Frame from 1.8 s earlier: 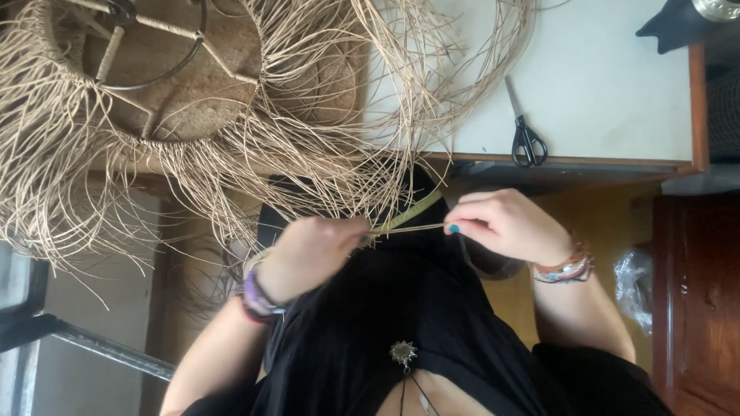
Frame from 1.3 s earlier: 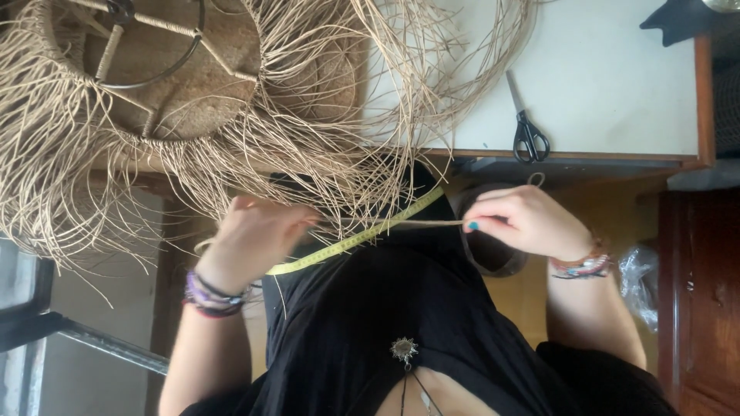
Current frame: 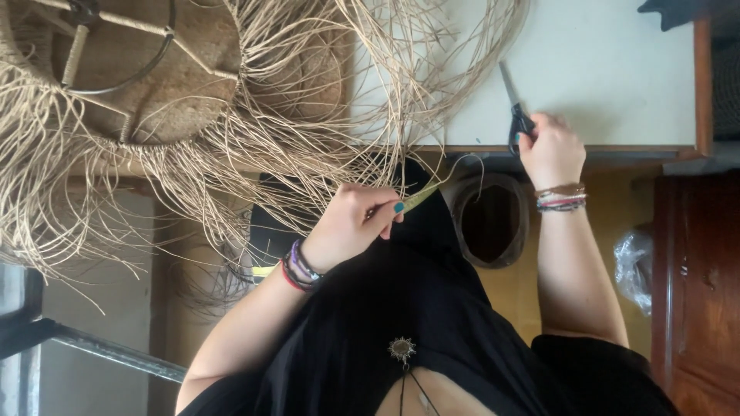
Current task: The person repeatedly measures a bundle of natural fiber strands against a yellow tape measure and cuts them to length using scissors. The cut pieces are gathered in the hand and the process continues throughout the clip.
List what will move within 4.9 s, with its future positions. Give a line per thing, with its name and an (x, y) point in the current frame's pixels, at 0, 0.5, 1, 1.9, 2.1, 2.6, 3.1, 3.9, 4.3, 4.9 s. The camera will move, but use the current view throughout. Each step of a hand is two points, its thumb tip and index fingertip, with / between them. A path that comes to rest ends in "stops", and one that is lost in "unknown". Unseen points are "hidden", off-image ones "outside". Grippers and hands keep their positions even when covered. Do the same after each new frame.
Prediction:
black-handled scissors: (517, 112) (519, 183) (424, 238) (517, 112) (511, 104) (520, 110) stops
small bundle of fiber strands: (414, 198) (394, 200) (392, 222) (405, 242) (405, 258) (380, 166) (397, 158) (364, 188) (403, 221) (384, 184)
left hand: (397, 205)/(399, 227) (382, 207)/(382, 216) (391, 232)/(383, 239) (399, 251)/(395, 264) (400, 262)/(393, 278) (377, 163)/(399, 161) (396, 164)/(416, 160) (206, 147)/(225, 147) (311, 197)/(303, 149) (234, 186)/(231, 163)
right hand: (519, 137)/(530, 121) (505, 215)/(504, 192) (423, 287)/(412, 248) (523, 136)/(532, 121) (514, 124)/(514, 115) (413, 184)/(400, 175) (392, 186)/(379, 179) (501, 204)/(486, 209) (466, 207)/(457, 214) (518, 193)/(502, 201)

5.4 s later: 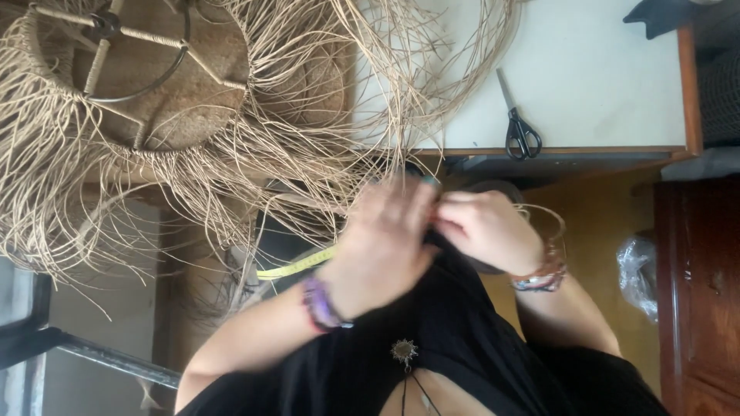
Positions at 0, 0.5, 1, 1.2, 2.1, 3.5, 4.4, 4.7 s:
black-handled scissors: (516, 120) (516, 120) (516, 120) (516, 120) (512, 126) (445, 226) (523, 120) (523, 120)
small bundle of fiber strands: (437, 211) (412, 204) (406, 214) (424, 217) (435, 201) (419, 217) (420, 236) (386, 166)
left hand: (430, 251)/(430, 183) (329, 216)/(343, 204) (375, 241)/(371, 188) (427, 235)/(425, 209) (422, 212)/(424, 223) (417, 227)/(425, 248) (414, 245)/(419, 264) (382, 168)/(402, 169)
right hand: (436, 222)/(438, 226) (486, 204)/(480, 205) (447, 214)/(446, 215) (431, 220)/(429, 219) (524, 146)/(529, 131) (443, 263)/(439, 257) (485, 149)/(469, 148) (420, 198)/(406, 193)

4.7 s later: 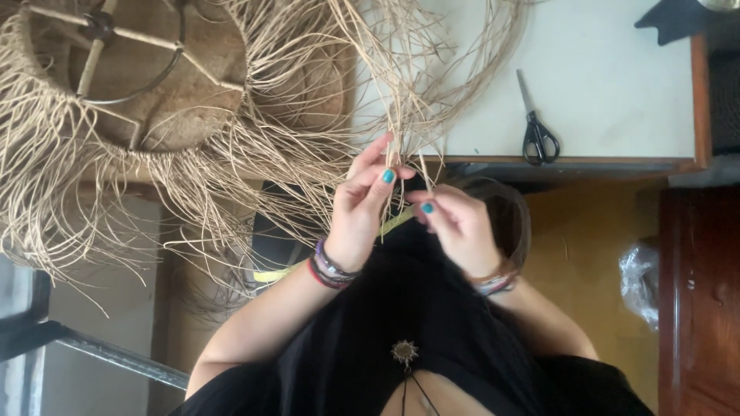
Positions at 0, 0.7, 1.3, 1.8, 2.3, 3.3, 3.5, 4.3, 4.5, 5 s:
small bundle of fiber strands: (392, 169) (422, 191) (427, 193) (373, 169) (357, 209) (371, 197) (423, 211) (403, 219) (399, 220) (447, 221)
left hand: (388, 172)/(409, 172) (419, 199)/(429, 216) (430, 204)/(439, 216) (344, 140)/(367, 150) (143, 151)/(169, 150) (215, 194)/(222, 191) (256, 197)/(277, 161) (270, 234)/(286, 231) (309, 225)/(322, 208) (411, 234)/(410, 233)
right hand: (426, 202)/(411, 196) (429, 196)/(433, 161) (433, 194)/(427, 162) (411, 206)/(406, 225) (516, 225)/(514, 239) (524, 209)/(515, 221) (481, 214)/(476, 218) (534, 215)/(511, 202) (490, 219)/(467, 205) (495, 217)/(470, 197)

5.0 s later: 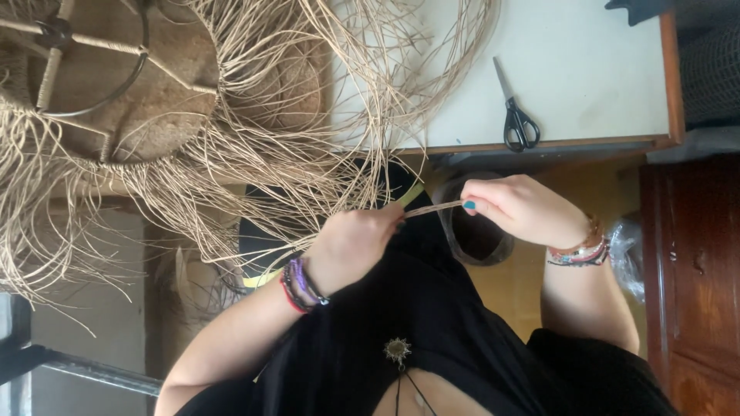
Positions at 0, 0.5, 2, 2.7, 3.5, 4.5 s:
black-handled scissors: (513, 110) (513, 110) (434, 215) (509, 105) (504, 100) (504, 100)
small bundle of fiber strands: (430, 209) (423, 213) (405, 210) (397, 207) (371, 156) (360, 178)
left hand: (395, 225)/(394, 224) (415, 225)/(411, 225) (392, 212)/(392, 211) (391, 216)/(400, 240) (368, 150)/(388, 149) (301, 134)/(326, 140)
right hand: (477, 202)/(452, 183) (439, 213)/(419, 203) (421, 246)/(416, 228) (510, 132)/(523, 114) (403, 192)/(396, 194) (402, 200)/(400, 219)

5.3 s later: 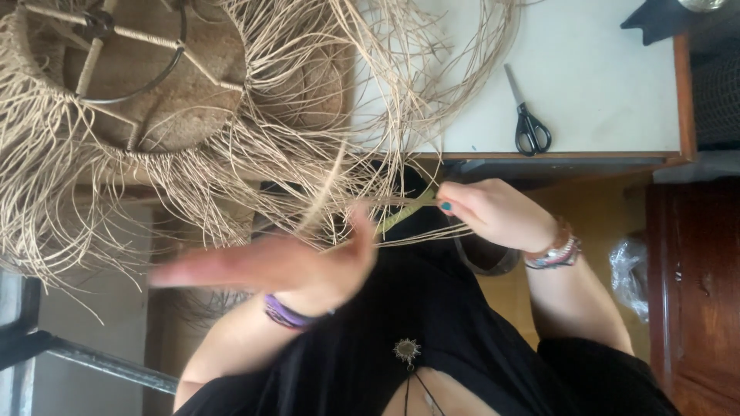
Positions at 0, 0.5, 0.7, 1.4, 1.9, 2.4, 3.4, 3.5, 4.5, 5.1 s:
black-handled scissors: (525, 116) (525, 116) (525, 116) (525, 116) (525, 116) (525, 116) (525, 116) (525, 116) (517, 142) (476, 214)
small bundle of fiber strands: (387, 203) (333, 208) (346, 207) (382, 212) (430, 218) (403, 195) (436, 212) (427, 208) (424, 186) (424, 191)
left hand: (325, 243)/(361, 216) (403, 200)/(436, 164) (422, 242)/(427, 177) (277, 224)/(298, 210) (408, 244)/(408, 221) (288, 205)/(301, 196) (345, 225)/(358, 230) (337, 224)/(355, 219) (408, 197)/(415, 212) (407, 203)/(413, 208)
right hand: (447, 207)/(452, 212) (423, 208)/(430, 216) (424, 210)/(425, 216) (491, 218)/(460, 200) (455, 218)/(451, 218) (520, 210)/(491, 192) (514, 216)/(516, 225) (511, 212)/(516, 222) (526, 178)/(537, 149) (466, 255)/(456, 225)

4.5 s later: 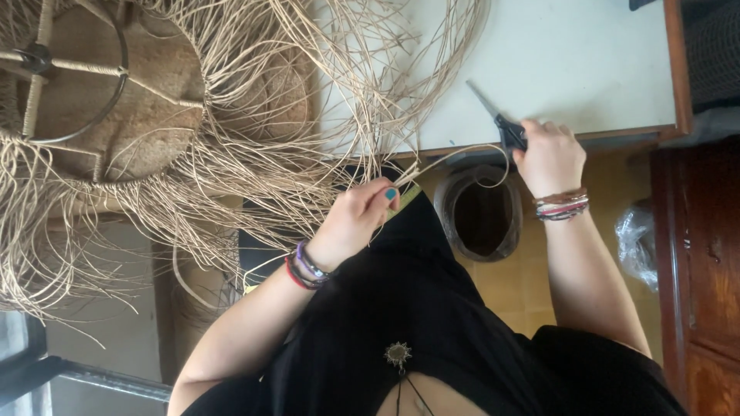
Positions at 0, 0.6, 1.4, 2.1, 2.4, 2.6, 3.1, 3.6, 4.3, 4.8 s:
black-handled scissors: (501, 122) (449, 210) (454, 205) (484, 101) stops
small bundle of fiber strands: (402, 180) (398, 189) (391, 211) (372, 213) (344, 164) (356, 167) (375, 164) (403, 180) (407, 184) (350, 180)
left hand: (388, 194)/(396, 208) (382, 203)/(389, 207) (381, 224)/(389, 241) (365, 226)/(379, 245) (342, 177)/(361, 183) (352, 172)/(371, 171) (368, 177)/(387, 180) (394, 195)/(410, 209) (396, 197)/(413, 212) (309, 141)/(333, 147)
right hand: (516, 158)/(525, 127) (449, 249)/(440, 217) (457, 226)/(448, 203) (471, 134)/(454, 123) (416, 186)/(401, 200) (378, 201)/(368, 203) (382, 202)/(374, 212) (409, 181)/(404, 140) (410, 183)/(397, 151) (387, 212)/(385, 234)

